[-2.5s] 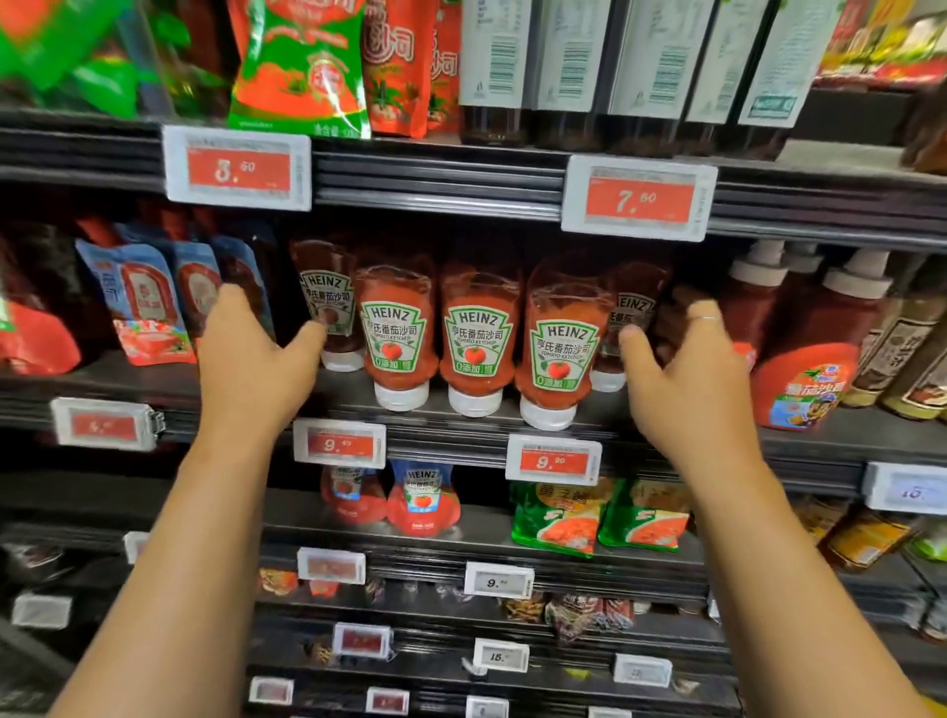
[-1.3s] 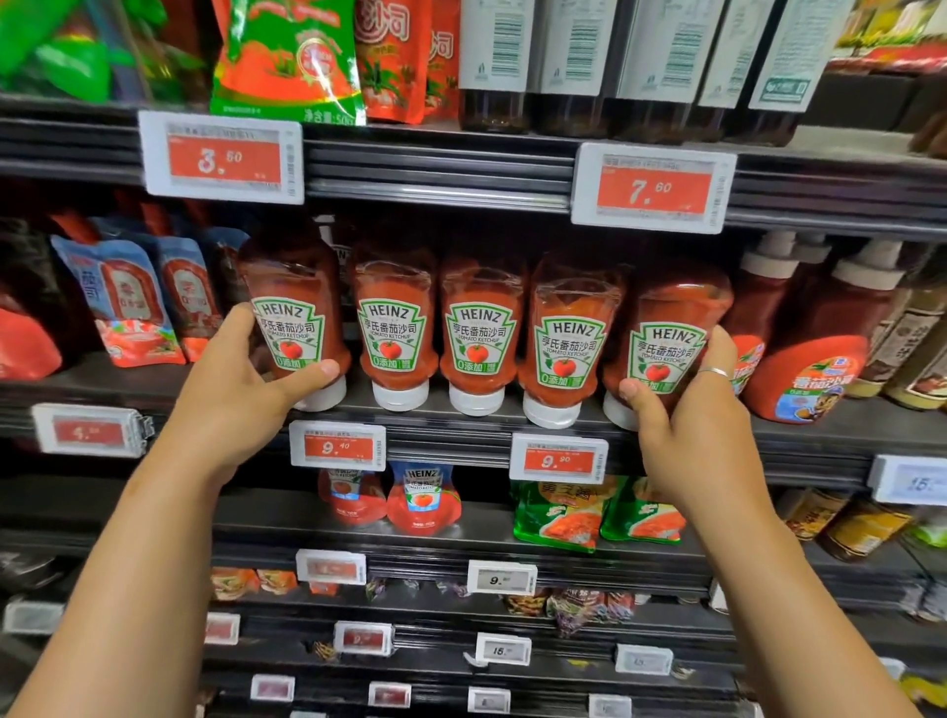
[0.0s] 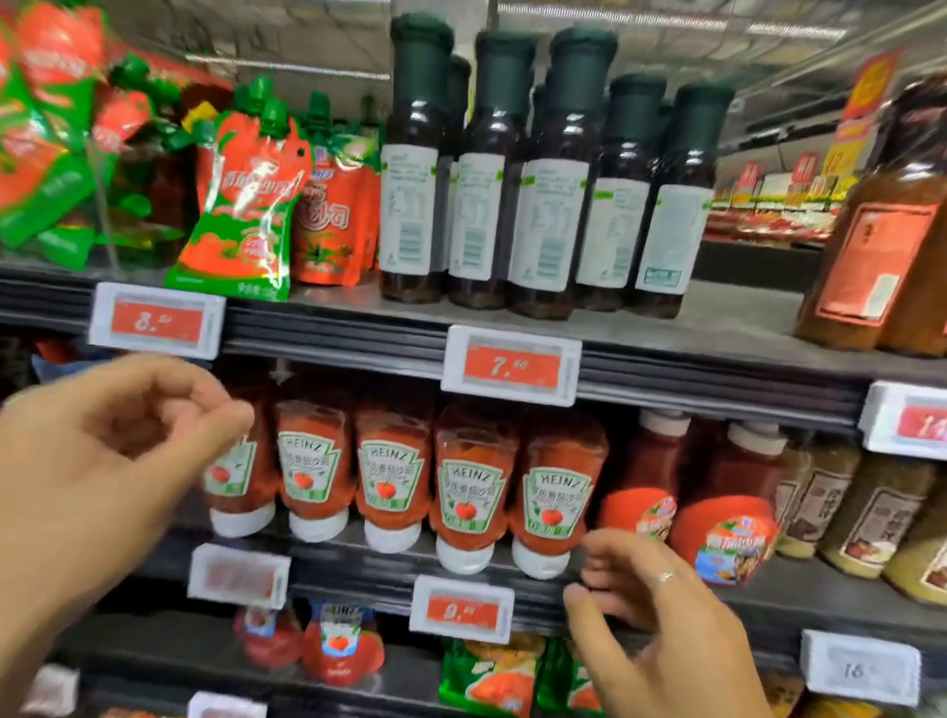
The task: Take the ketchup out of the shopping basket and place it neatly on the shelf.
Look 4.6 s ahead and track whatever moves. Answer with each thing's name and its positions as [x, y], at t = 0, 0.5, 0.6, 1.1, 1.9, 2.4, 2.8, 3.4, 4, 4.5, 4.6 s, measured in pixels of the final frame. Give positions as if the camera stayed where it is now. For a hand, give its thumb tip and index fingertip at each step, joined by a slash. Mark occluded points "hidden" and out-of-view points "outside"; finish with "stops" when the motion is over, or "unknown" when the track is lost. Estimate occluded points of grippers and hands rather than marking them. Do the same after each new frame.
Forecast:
green-capped dark dressing bottle: [413, 170] [413, 170] [413, 170] [413, 170] [414, 182] [412, 174] [410, 170] [402, 166] [393, 158] stops
right hand: [562, 602]/[568, 556] [547, 267]/[546, 263] [544, 222]/[547, 223] [639, 9]/[647, 25] [399, 52]/outside [427, 61]/[374, 17] [412, 52]/[386, 23] [398, 57]/[388, 36] [398, 67]/[383, 21] outside/[470, 7] [437, 20]/[473, 30]

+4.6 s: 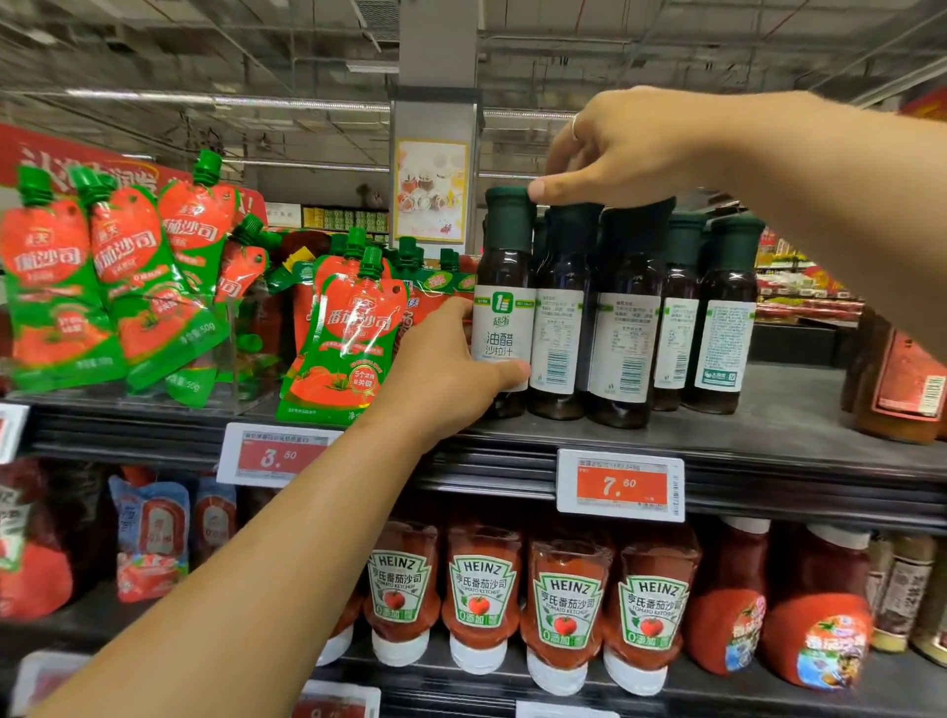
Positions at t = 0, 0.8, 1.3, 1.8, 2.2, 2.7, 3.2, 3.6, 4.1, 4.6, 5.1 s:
green-capped dark dressing bottle: [505, 303] [544, 309] stops
green-capped dark dressing bottle: [561, 311] [564, 311] [570, 309] [569, 310] [573, 308] [570, 308] [573, 308] [572, 307] [591, 317] stops
green-capped dark dressing bottle: [626, 314] [626, 314] [626, 314] [626, 314] [626, 314] [626, 314] [626, 314] [626, 314] [626, 314] [628, 313] [647, 313]
left hand: [528, 370]/[500, 320] [587, 221]/[556, 180] [614, 242]/[566, 200] [607, 239]/[567, 218] [601, 241]/[566, 162] [606, 362]/[466, 266] [598, 364]/[490, 290] [596, 364]/[495, 293] [648, 204]/[657, 157] [685, 211]/[655, 196] [679, 216]/[688, 194]
right hand: [527, 187]/[544, 185] [548, 180]/[569, 194] [577, 196]/[568, 195] [571, 192]/[576, 200] [567, 208]/[574, 190] [563, 221]/[571, 197] [558, 221]/[563, 195] [564, 240]/[567, 191] [615, 319]/[668, 292] [601, 365]/[639, 344] [621, 363]/[665, 338]

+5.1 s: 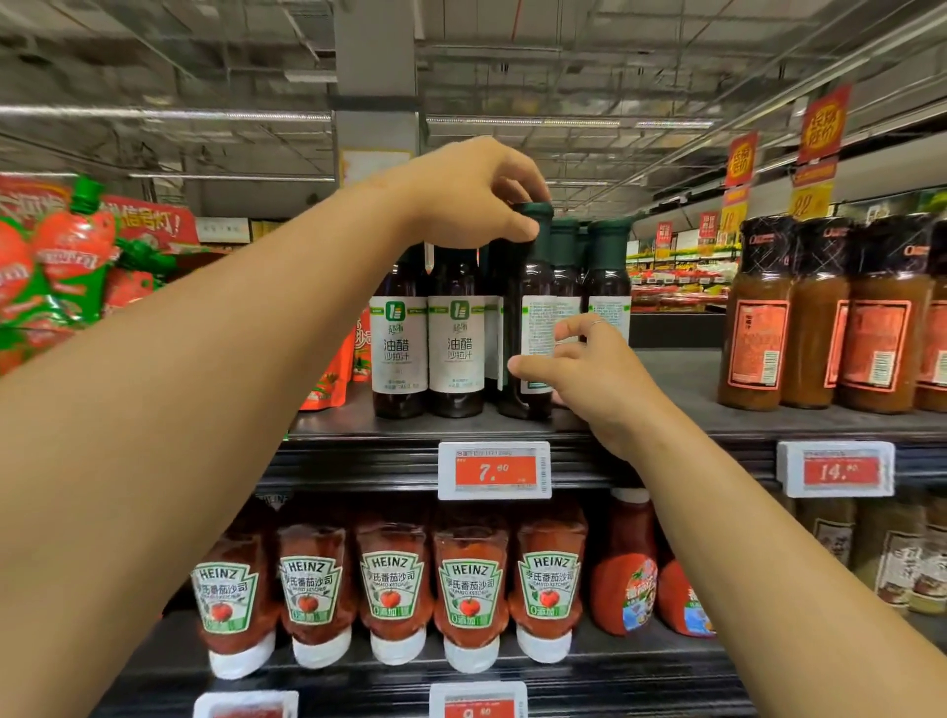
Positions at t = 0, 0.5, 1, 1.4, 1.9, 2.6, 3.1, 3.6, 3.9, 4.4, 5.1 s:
green-capped dark dressing bottle: [398, 323] [398, 323] [398, 323] [398, 323] [398, 323] [402, 310] [393, 312] [485, 350] stops
green-capped dark dressing bottle: [607, 293] [607, 293] [607, 293] [607, 293] [607, 293] [607, 293] [607, 293] [607, 293] [607, 293] [612, 312] [617, 314]
left hand: [538, 224]/[549, 203] [547, 230]/[528, 210] [536, 234]/[528, 222] [543, 237]/[499, 227] [534, 241]/[507, 222] [445, 375]/[393, 330] [428, 384]/[393, 341] [536, 257]/[533, 241] [648, 194]/[653, 168] [593, 237]/[629, 223] [632, 231]/[606, 223]
right hand: [504, 359]/[546, 334] [511, 374]/[519, 337] [499, 371]/[530, 333] [502, 379]/[521, 330] [484, 376]/[520, 329] [483, 381]/[522, 335] [480, 383]/[519, 339] [614, 347]/[633, 325] [618, 290]/[642, 282] [583, 343]/[603, 299] [588, 353]/[598, 327]

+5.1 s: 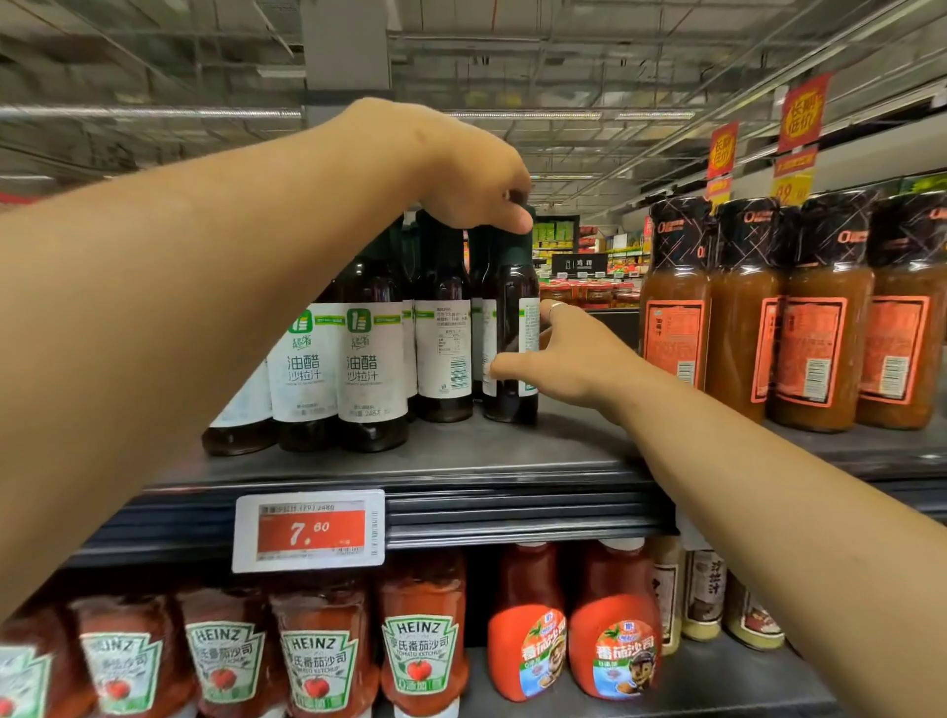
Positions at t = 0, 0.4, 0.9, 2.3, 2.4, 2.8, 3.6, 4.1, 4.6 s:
left hand: [528, 219]/[507, 212] [533, 245]/[540, 199] [517, 235]/[524, 210] [456, 227]/[477, 213] [471, 228]/[474, 213] [498, 225]/[440, 218] [480, 229]/[477, 206] [480, 222]/[475, 210] [478, 216]/[478, 203]
right hand: [481, 365]/[500, 334] [477, 375]/[512, 344] [475, 368]/[508, 333] [496, 375]/[506, 332] [493, 366]/[516, 319] [468, 342]/[515, 265] [482, 365]/[510, 327] [496, 371]/[514, 330] [502, 374]/[519, 321]

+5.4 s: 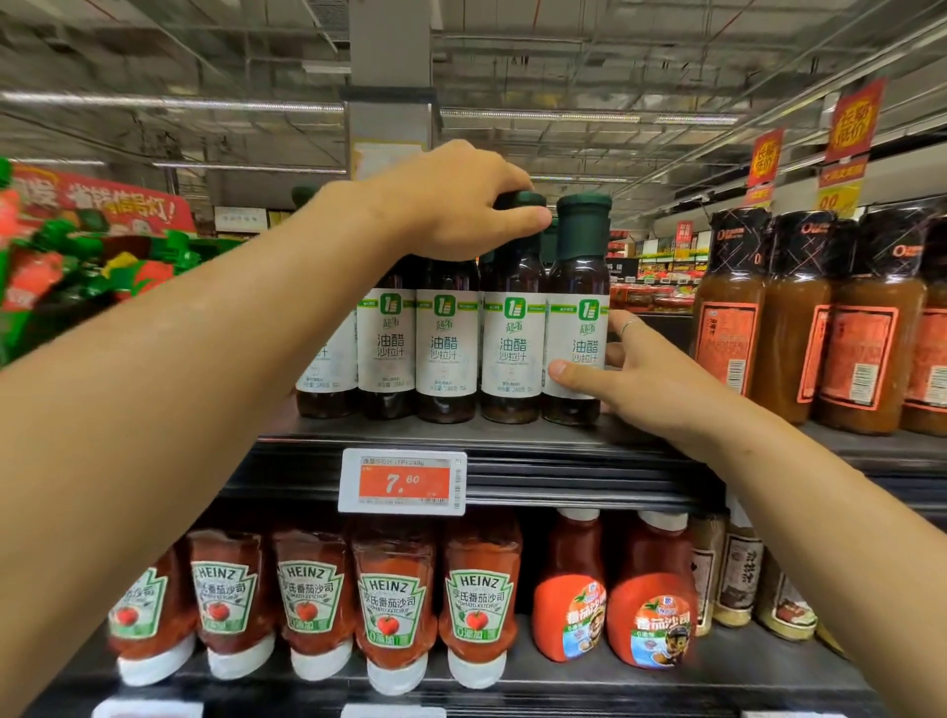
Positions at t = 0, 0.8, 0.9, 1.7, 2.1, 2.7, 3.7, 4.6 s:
green-capped dark dressing bottle: [329, 352] [320, 303] [321, 303] [329, 303] stops
left hand: [548, 211]/[526, 204] [392, 345]/[310, 279] [390, 353]/[326, 297] [370, 366]/[334, 317] [372, 359]/[330, 319] [333, 351]/[290, 305] [787, 365]/[704, 318] [758, 382]/[703, 334]
right hand: [552, 368]/[566, 327] [543, 372]/[559, 333] [545, 370]/[556, 332] [554, 375]/[559, 336] [545, 381]/[557, 339] [607, 424]/[618, 385] [780, 223]/[746, 174] [729, 228]/[719, 207]

